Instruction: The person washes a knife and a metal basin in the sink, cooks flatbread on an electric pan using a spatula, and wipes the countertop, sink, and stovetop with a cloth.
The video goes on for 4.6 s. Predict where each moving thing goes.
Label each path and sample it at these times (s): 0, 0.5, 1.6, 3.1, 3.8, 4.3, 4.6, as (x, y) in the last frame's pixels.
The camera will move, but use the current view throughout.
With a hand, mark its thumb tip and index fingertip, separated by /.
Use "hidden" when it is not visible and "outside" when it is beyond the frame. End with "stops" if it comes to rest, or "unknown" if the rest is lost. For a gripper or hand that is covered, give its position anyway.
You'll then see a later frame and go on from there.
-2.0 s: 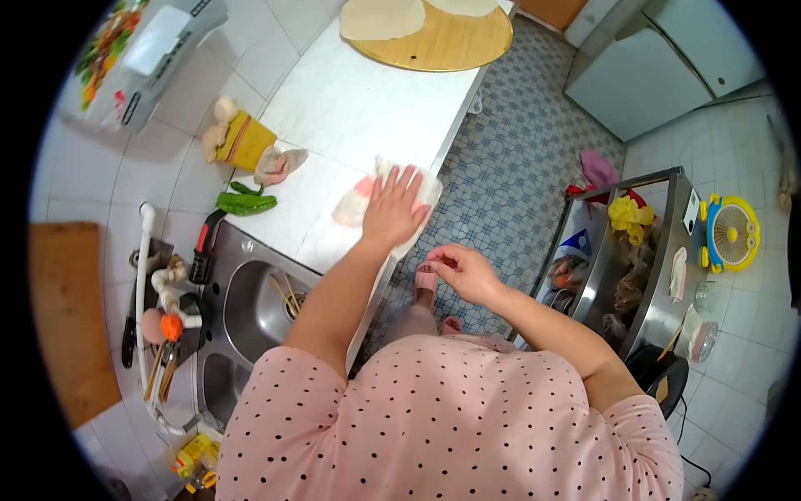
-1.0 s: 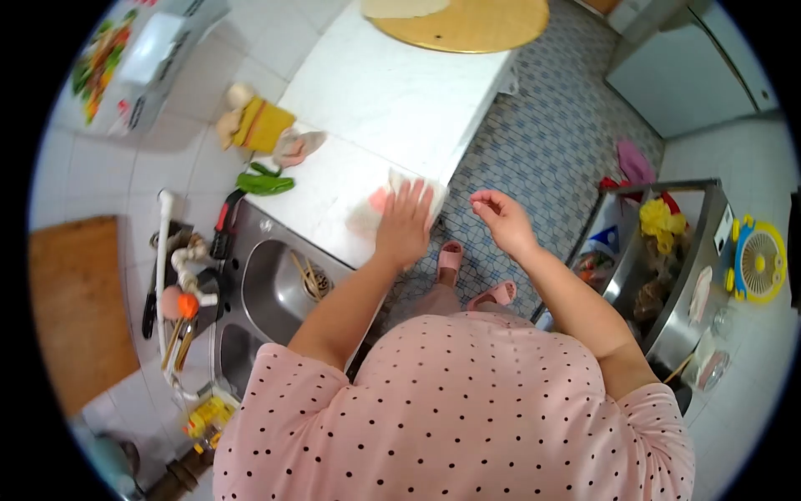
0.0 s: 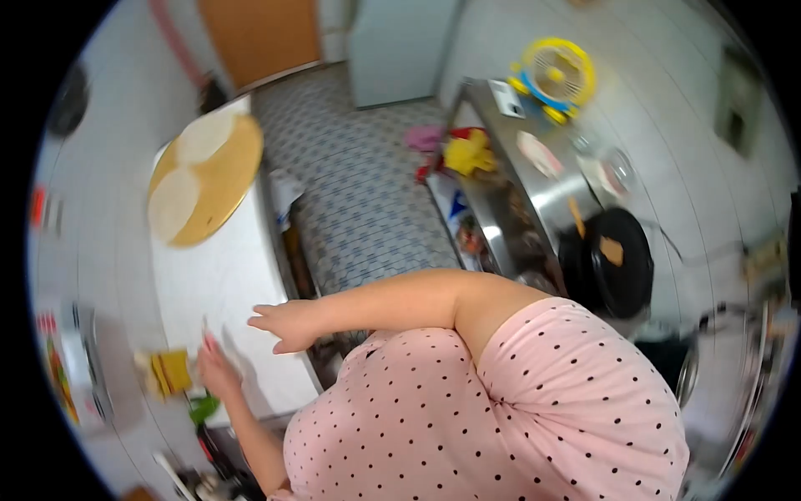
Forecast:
white cloth with pink stripe: (208, 341) (260, 358) hidden hidden hidden hidden hidden
wooden spatula: (576, 215) (576, 215) (580, 222) (585, 219) (678, 239) (698, 262) (690, 264)
black electric pan lid: (618, 261) (618, 261) (617, 261) (628, 258) (676, 265) (691, 279) (691, 281)
left hand: (214, 340)/(209, 342) (395, 245)/(393, 219) (586, 214)/(590, 204) (582, 212)/(573, 209) (665, 239)/(659, 239) (690, 264)/(684, 263) (681, 266)/(676, 265)
right hand: (280, 352)/(254, 321) (474, 258)/(472, 244) (615, 261)/(625, 254) (643, 243)/(641, 237) (702, 266)/(700, 260) (724, 304)/(711, 295) (726, 313)/(711, 297)

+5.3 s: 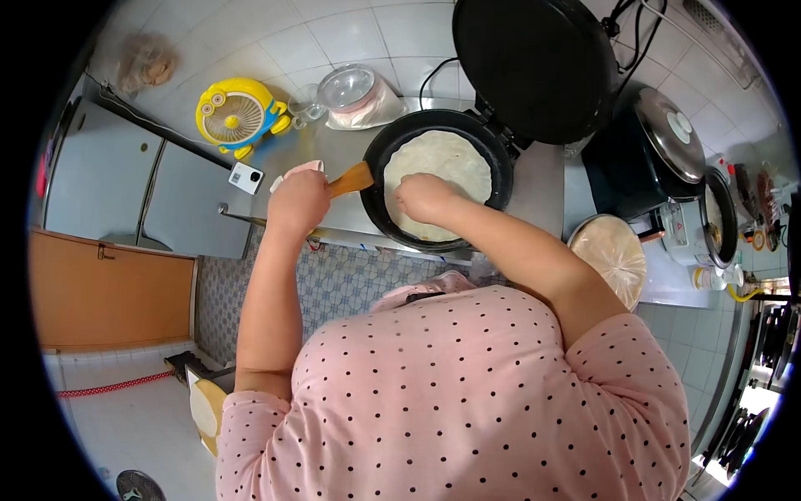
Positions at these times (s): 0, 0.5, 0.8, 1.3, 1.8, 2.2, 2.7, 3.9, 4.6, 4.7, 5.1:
wooden spatula: (349, 182) (321, 186) (360, 185) (403, 205) (425, 199) (426, 201) (428, 203) (394, 205) (399, 208) stops
cooking flatbread: (438, 179) (398, 177) (427, 170) (446, 184) (450, 183) (451, 185) (452, 186) (446, 188) (453, 190) stops
left hand: (325, 191)/(322, 191) (298, 214)/(294, 204) (332, 212)/(330, 199) (377, 222)/(378, 213) (398, 225)/(400, 208) (400, 230)/(404, 214) (404, 231)/(406, 219) (378, 234)/(377, 224) (385, 238)/(382, 231) stops
right hand: (408, 200)/(407, 198) (397, 150)/(396, 146) (497, 152)/(500, 140) (500, 194)/(500, 180) (557, 171)/(559, 173) (574, 172)/(574, 169) (636, 106)/(618, 96) (496, 220)/(496, 211) (512, 249)/(512, 237) (509, 252)/(510, 240) (507, 260)/(508, 249)

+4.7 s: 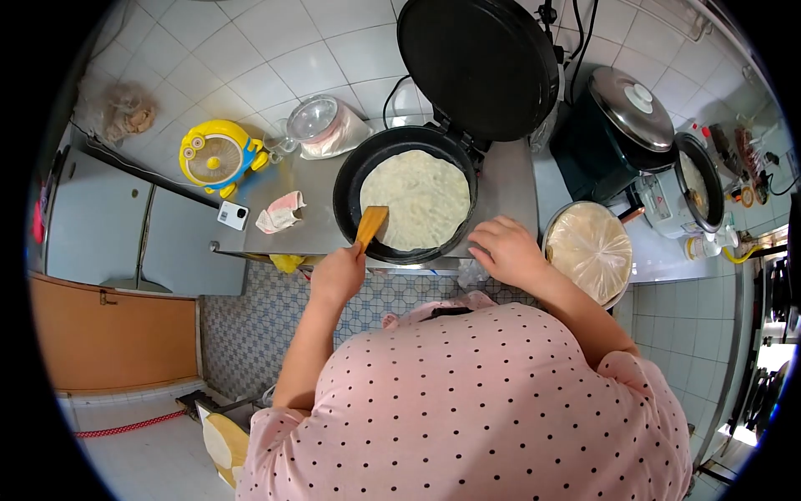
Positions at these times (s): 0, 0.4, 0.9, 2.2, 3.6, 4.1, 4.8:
wooden spatula: (369, 225) (370, 226) (370, 226) (416, 230) (385, 241) (379, 237) (378, 238)
left hand: (361, 255)/(358, 250) (363, 256)/(359, 250) (363, 257)/(360, 250) (391, 268)/(397, 246) (374, 260)/(374, 243) (371, 252)/(369, 238) (366, 265)/(367, 244)
right hand: (477, 251)/(476, 240) (476, 260)/(476, 249) (483, 261)/(482, 250) (477, 211)/(462, 209) (424, 202)/(411, 194) (436, 213)/(430, 203) (584, 59)/(572, 53)

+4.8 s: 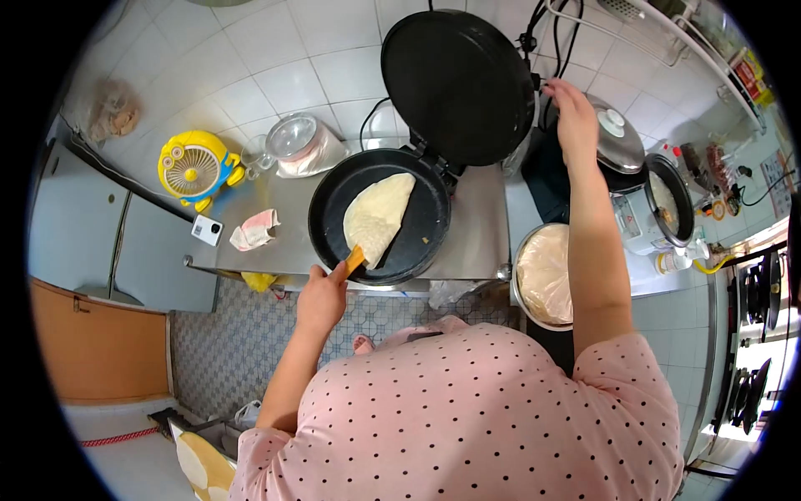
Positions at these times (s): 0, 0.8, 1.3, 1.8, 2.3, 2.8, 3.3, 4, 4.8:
wooden spatula: (353, 259) (346, 263) (342, 265) (315, 282) (309, 284) (309, 284) hidden hidden hidden
black electric pan lid: (457, 88) (450, 89) (354, 174) (346, 213) (349, 212) (311, 214) (304, 265) (304, 265) hidden
left hand: (341, 285)/(342, 265) (336, 287)/(339, 270) (330, 290)/(333, 271) (309, 297)/(308, 275) (291, 291)/(292, 271) (266, 285)/(266, 272) (266, 370)/(260, 361) outside outside
right hand: (560, 87)/(549, 81) (469, 49)/(457, 54) (353, 137)/(355, 119) (330, 222)/(332, 204) (337, 219)/(344, 203) (306, 237)/(300, 219) (251, 337)/(239, 332) (328, 495)/(299, 500) outside

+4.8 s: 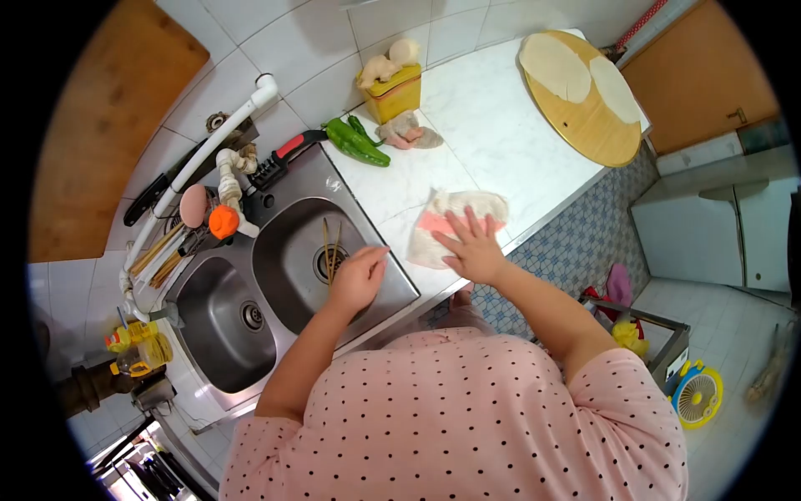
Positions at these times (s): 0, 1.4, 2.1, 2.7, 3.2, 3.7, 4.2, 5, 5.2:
white cloth with pink stripe: (456, 223) (497, 199) (449, 175) (468, 112) (466, 123) stops
small grey-pink rag: (408, 133) (408, 133) (408, 133) (408, 133) (401, 148) (362, 232) (328, 246) (378, 215) (392, 234)
left hand: (383, 262)/(386, 250) (442, 247)/(437, 222) (336, 307)/(332, 293) (327, 250)/(314, 245) (370, 228)/(365, 216) (346, 224)/(348, 215) (318, 242)/(316, 237) (366, 243)/(380, 221) (369, 263)/(386, 244)
right hand: (448, 254)/(439, 227) (507, 226)/(493, 204) (464, 190)/(456, 169) (437, 138)/(424, 116) (421, 161)/(415, 152) (394, 195)/(388, 194) (328, 143)/(337, 113) (372, 178)/(361, 170) (388, 190)/(377, 184)

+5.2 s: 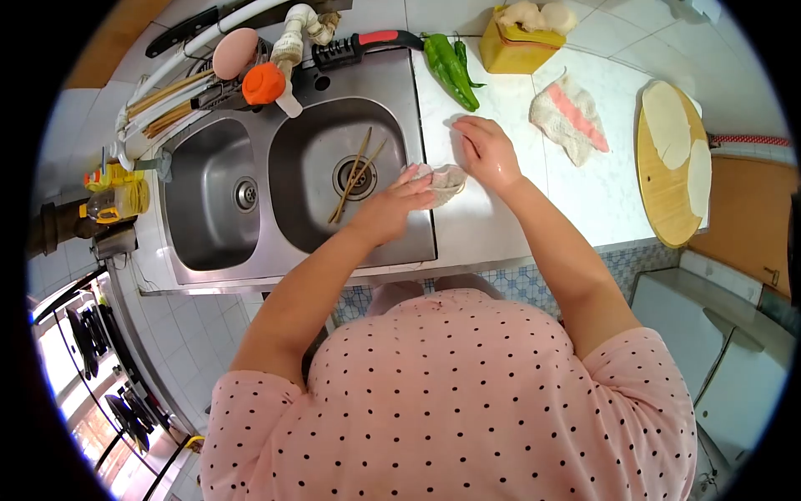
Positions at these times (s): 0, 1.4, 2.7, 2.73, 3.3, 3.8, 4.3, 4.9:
small grey-pink rag: (442, 184) (364, 245) (160, 266) (160, 264) (175, 150) (203, 123) (248, 119) (274, 135)
left hand: (403, 202)/(432, 191) (376, 289)/(391, 269) (164, 280)/(162, 273) (165, 276)/(163, 269) (164, 161)/(163, 153) (208, 122)/(198, 108) (243, 141)/(249, 127) (268, 162)/(280, 144)
right hand: (466, 138)/(458, 126) (461, 169)/(451, 156) (241, 241)/(236, 221) (242, 243)/(240, 219) (239, 254)/(246, 222) (238, 256)/(244, 223) (236, 255)/(240, 222) (241, 280)/(239, 265)

